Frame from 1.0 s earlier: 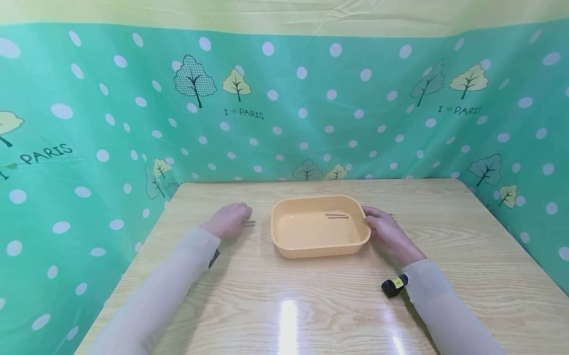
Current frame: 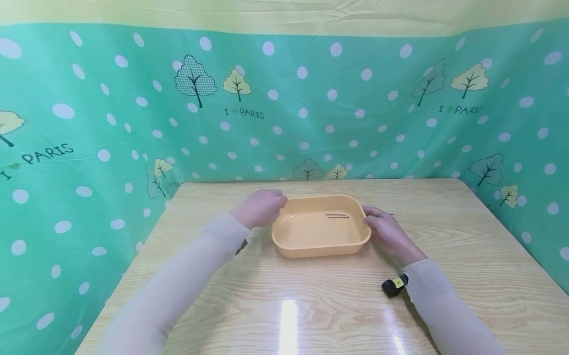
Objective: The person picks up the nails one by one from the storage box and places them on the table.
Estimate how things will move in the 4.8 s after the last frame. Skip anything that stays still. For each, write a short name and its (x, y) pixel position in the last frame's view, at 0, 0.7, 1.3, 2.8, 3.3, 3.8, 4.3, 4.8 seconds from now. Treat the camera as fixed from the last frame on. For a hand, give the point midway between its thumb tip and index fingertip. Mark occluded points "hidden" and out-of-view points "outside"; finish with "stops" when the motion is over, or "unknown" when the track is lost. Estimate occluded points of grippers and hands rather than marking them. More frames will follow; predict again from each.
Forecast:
left hand: (277, 210) (303, 207) (320, 208) (344, 219) unknown

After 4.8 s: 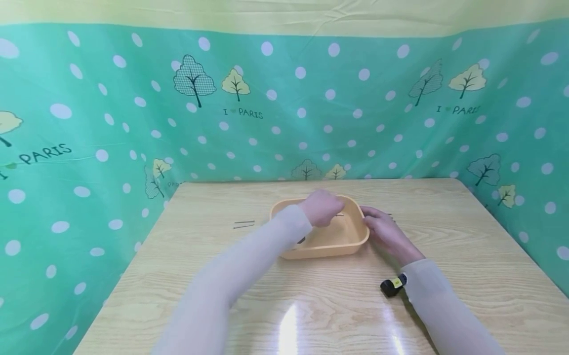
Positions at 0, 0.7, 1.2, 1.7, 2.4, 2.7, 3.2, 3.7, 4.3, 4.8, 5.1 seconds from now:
thin dark metal nail: hidden hidden hidden (301, 217) (280, 217) (270, 217) (255, 220) (247, 224) hidden hidden hidden
left hand: (331, 216) (320, 216) (309, 216) (293, 217) (270, 219) (262, 220) (245, 223) (238, 226) (244, 229) stops

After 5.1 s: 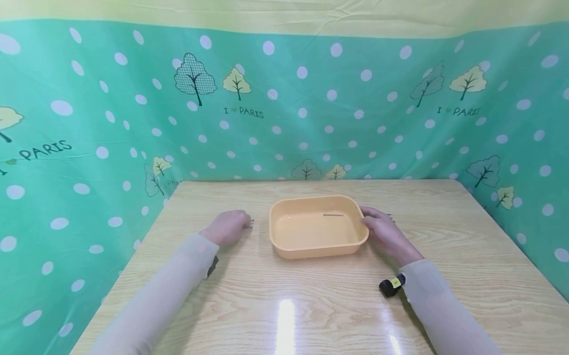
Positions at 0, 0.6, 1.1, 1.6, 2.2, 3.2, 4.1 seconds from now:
left hand: (244, 231) (243, 231) (245, 224) (257, 215) (280, 206) (309, 206) (327, 215)

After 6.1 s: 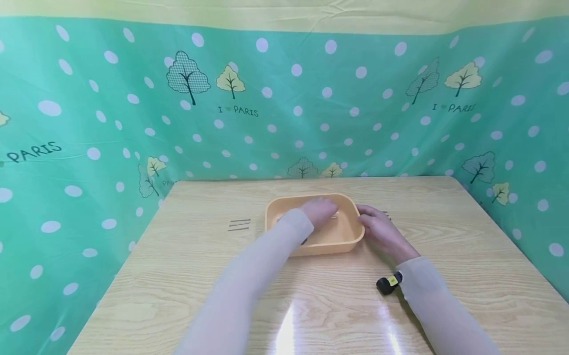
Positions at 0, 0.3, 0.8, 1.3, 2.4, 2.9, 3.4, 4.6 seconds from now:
thin dark metal nail: hidden hidden hidden hidden (288, 214) (274, 221) (256, 224) hidden
left hand: (329, 217) (324, 215) (318, 213) (311, 209) (277, 215) (260, 224) (243, 227) (237, 232)

